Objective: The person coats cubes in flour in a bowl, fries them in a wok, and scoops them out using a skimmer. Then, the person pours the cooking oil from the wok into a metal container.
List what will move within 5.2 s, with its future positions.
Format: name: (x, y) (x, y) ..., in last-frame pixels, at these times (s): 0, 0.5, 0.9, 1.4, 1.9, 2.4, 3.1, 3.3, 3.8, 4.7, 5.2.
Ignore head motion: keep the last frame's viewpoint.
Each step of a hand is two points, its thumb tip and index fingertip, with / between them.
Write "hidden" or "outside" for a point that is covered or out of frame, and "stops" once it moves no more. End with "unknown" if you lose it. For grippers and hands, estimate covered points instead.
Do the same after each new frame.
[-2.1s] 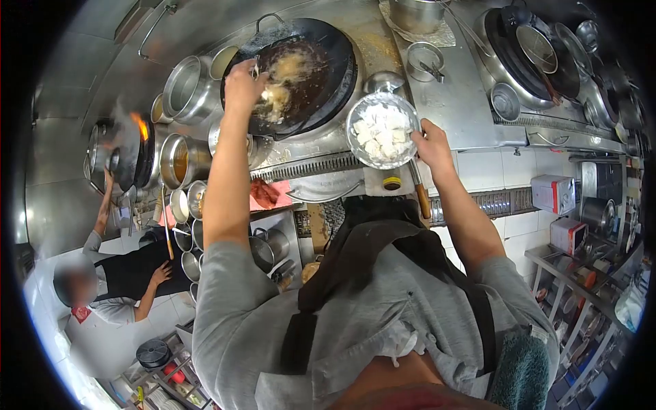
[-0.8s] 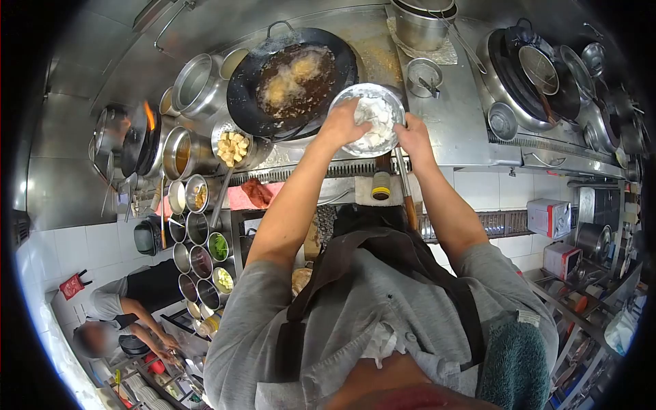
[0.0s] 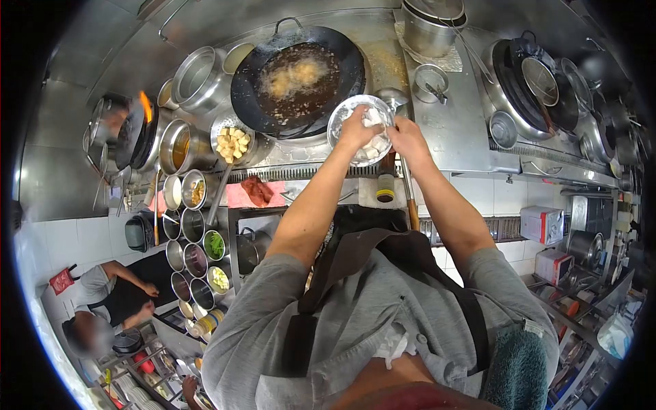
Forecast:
steel flour bowl: (362, 130) (352, 123) (362, 126) (368, 140) (330, 142) (346, 138) (385, 148) (389, 141) (337, 60) (330, 247) (365, 395)
flour-coated cubes: (373, 119) (347, 114) (281, 111) (292, 79) stops
left hand: (380, 128)/(364, 108) (347, 99)/(347, 92) (284, 105)/(283, 95) (250, 66)/(248, 52) (335, 169)/(350, 139) (346, 131)/(349, 118) (306, 48)/(310, 33) (349, 88)/(358, 75) (344, 87)/(352, 75) (305, 336)/(304, 322) (421, 403)/(413, 399)
right hand: (390, 128)/(392, 128) (378, 125)/(377, 126) (391, 133)/(387, 132) (396, 152)/(393, 154) (363, 144)/(368, 143) (375, 143)/(377, 143) (414, 160)/(414, 162) (423, 154)/(425, 157) (371, 57)/(377, 57) (349, 231)/(348, 229) (362, 390)/(360, 386)

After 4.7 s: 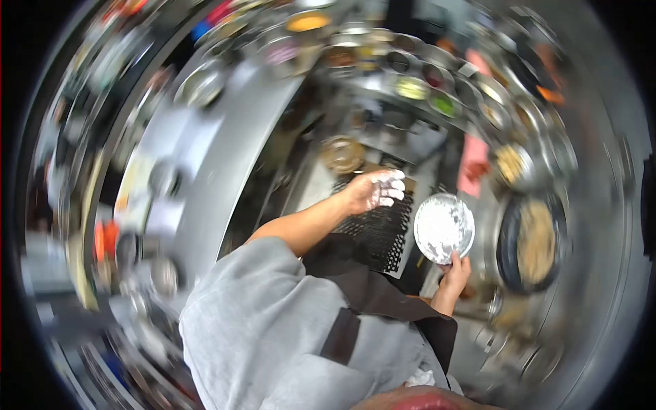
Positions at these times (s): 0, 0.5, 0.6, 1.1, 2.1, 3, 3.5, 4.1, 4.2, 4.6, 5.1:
steel flour bowl: (444, 229) (232, 186) (183, 182) hidden hidden hidden hidden hidden hidden hidden hidden
left hand: (389, 171)/(402, 177) (196, 251)/(203, 242) (180, 266)/(184, 257) (187, 301)/(188, 292) outside outside outside outside outside outside outside
right hand: (454, 252)/(454, 251) (247, 188)/(251, 187) (195, 179)/(200, 180) (213, 291)/(221, 289) outside outside outside outside outside outside outside

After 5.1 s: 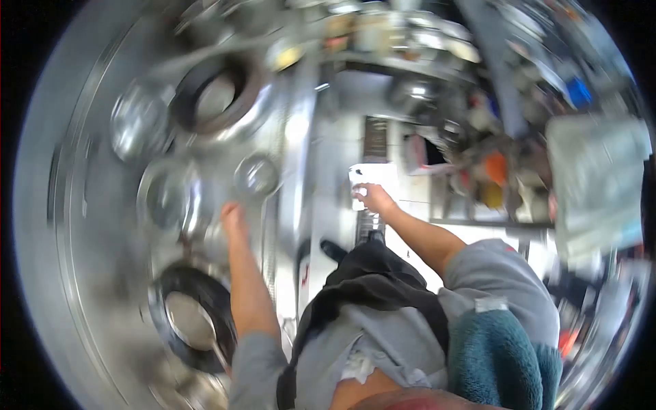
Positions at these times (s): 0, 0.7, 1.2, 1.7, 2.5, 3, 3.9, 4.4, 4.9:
white towel with blue stripes: hidden hidden hidden (589, 379) (570, 380) hidden hidden hidden hidden
steel bowl with pinkish residue: (503, 383) (503, 383) (503, 383) (503, 383) (503, 383) (493, 401) hidden hidden hidden
left hand: (239, 205)/(234, 200) (635, 203)/(640, 191) (617, 189)/(613, 178) (542, 206)/(550, 190) (481, 405)/(479, 402) (490, 399)/(490, 398) outside outside outside
right hand: (353, 195)/(357, 187) (593, 211)/(594, 194) (592, 261)/(602, 250) (405, 382)/(400, 382) outside outside outside outside/(338, 409) outside

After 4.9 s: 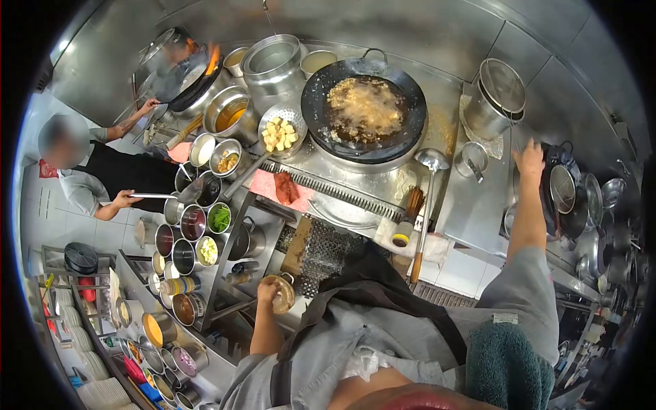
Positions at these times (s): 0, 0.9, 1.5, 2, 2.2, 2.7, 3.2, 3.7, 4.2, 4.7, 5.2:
wire mesh skimmer: (502, 86) (399, 88) (362, 93) (393, 80) (418, 79) (365, 86) (376, 95) (439, 117) (408, 91) (350, 94) (364, 86)
left hand: (276, 284)/(277, 281) (289, 302)/(289, 297) (284, 325)/(285, 321) (284, 317)/(285, 314) (284, 320)/(285, 318) (283, 315)/(285, 312) (286, 309)/(288, 306) (280, 314)/(282, 312) (286, 319)/(288, 317) (281, 316)/(283, 314) (289, 321)/(292, 320)
right hand: (517, 151)/(530, 140) (427, 158)/(425, 155) (403, 187)/(400, 176) (433, 182)/(434, 168) (441, 166)/(441, 152) (392, 150)/(389, 147) (416, 180)/(415, 174) (462, 165)/(462, 160) (438, 166)/(438, 160) (387, 170)/(384, 168) (413, 181)/(409, 167)

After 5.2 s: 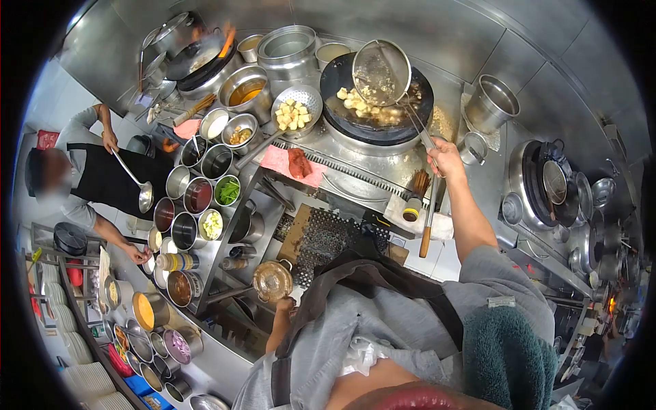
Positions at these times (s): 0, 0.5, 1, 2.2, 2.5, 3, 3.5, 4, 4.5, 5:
wire mesh skimmer: (381, 73) (415, 86) (387, 69) (432, 61) (389, 85) (359, 64) (395, 69) (449, 102) (439, 72) (366, 104)
perforated steel ladle: (296, 110) (296, 110) (296, 110) (297, 107) (296, 108) (288, 113) (287, 107) (312, 72) (330, 42) (290, 103)
golden fried cubes: (293, 115) (293, 115) (293, 115) (294, 111) (292, 112) (284, 117) (283, 112) (309, 74) (372, 85) hidden
left hand: (292, 304)/(294, 303) (290, 306)/(293, 305) (291, 300)/(294, 300) (243, 165)/(238, 165) (256, 163)/(254, 168) (273, 158)/(273, 158) (268, 164)/(269, 162) (275, 136)/(277, 132) (307, 104)/(301, 93) (267, 146)/(267, 146)
right hand: (429, 150)/(425, 139) (438, 148)/(437, 148) (420, 134)/(417, 133) (458, 140)/(459, 130) (411, 151)/(409, 149) (403, 148)/(403, 136) (424, 154)/(423, 144) (463, 151)/(465, 141) (475, 188)/(477, 173) (448, 169)/(442, 155)

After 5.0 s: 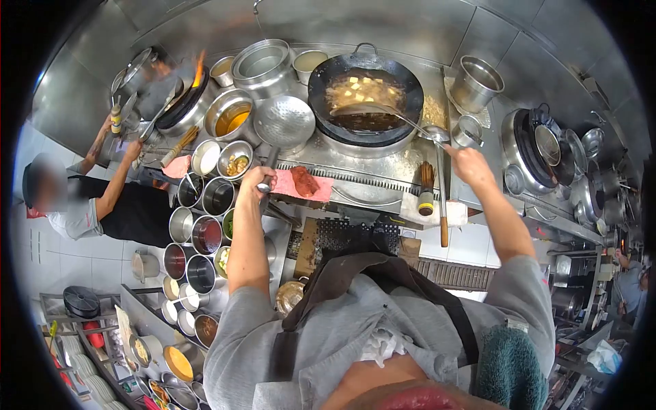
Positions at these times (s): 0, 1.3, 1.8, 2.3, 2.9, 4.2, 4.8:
wire mesh skimmer: (367, 111) (369, 76) (355, 75) (402, 78) (357, 70) (450, 40) (447, 69)
left hand: (272, 171)/(272, 172) (295, 291)/(290, 289) (297, 262)/(295, 260) (289, 306)/(291, 306) (290, 279)/(293, 278) (319, 261)/(316, 261) (327, 251)/(325, 256)
right hand: (460, 161)/(450, 148) (420, 146)/(416, 139) (428, 153)/(425, 139) (429, 142)/(429, 143) (409, 141)/(404, 133) (477, 122)/(473, 114) (464, 127)/(463, 122)

